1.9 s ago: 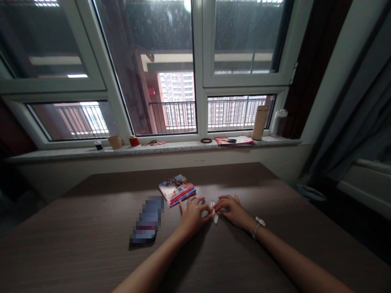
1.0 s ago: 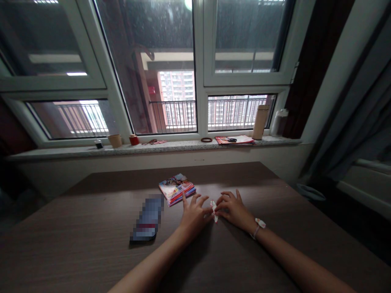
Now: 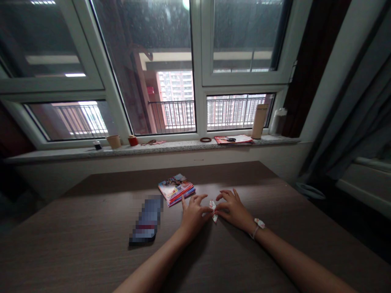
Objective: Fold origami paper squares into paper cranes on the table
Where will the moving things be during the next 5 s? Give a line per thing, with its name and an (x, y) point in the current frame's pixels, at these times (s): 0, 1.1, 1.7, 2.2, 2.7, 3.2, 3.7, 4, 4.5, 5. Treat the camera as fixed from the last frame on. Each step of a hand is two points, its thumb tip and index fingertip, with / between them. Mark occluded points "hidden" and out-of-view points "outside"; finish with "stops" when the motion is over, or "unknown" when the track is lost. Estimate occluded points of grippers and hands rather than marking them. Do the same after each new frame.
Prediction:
right hand: (216, 214)/(215, 212) (215, 214)/(214, 210) (214, 212)/(217, 210) (214, 211)/(217, 206) (215, 214)/(215, 203) (215, 214)/(214, 202) (216, 205)/(217, 206) stops

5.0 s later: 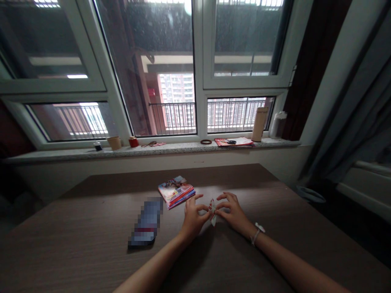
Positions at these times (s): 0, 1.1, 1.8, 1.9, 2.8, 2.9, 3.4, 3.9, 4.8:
right hand: (215, 211)/(215, 212) (215, 212)/(216, 213) (215, 210)/(215, 209) (215, 210)/(214, 209) (217, 211)/(215, 207) (217, 209)/(217, 204) (216, 208)/(215, 207) stops

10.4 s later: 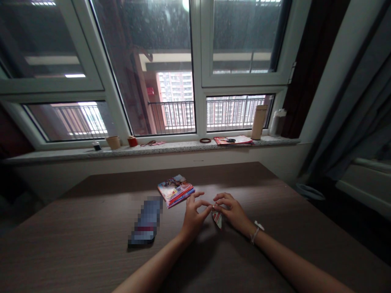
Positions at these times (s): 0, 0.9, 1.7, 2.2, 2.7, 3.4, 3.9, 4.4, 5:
small patterned origami paper crane: (218, 216) (218, 216) (217, 216) (215, 218) (215, 216) (214, 218) (215, 217) (215, 216) (211, 208)

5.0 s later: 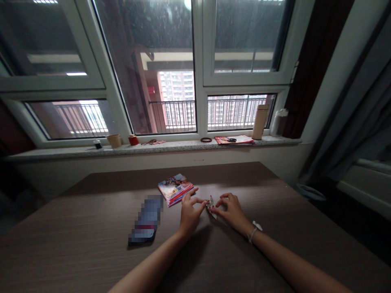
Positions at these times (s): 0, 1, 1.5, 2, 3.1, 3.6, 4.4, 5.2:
left hand: (206, 202)/(206, 203) (206, 202)/(208, 197) (208, 206)/(208, 210) (212, 207)/(210, 213) (212, 210)/(210, 215) (211, 207)/(209, 212) (209, 205)/(208, 211) (214, 214)/(211, 201)
right hand: (212, 209)/(216, 206) (220, 202)/(220, 206) (216, 208)/(218, 210) (215, 208)/(217, 211) (218, 212)/(221, 215) (219, 208)/(221, 212) stops

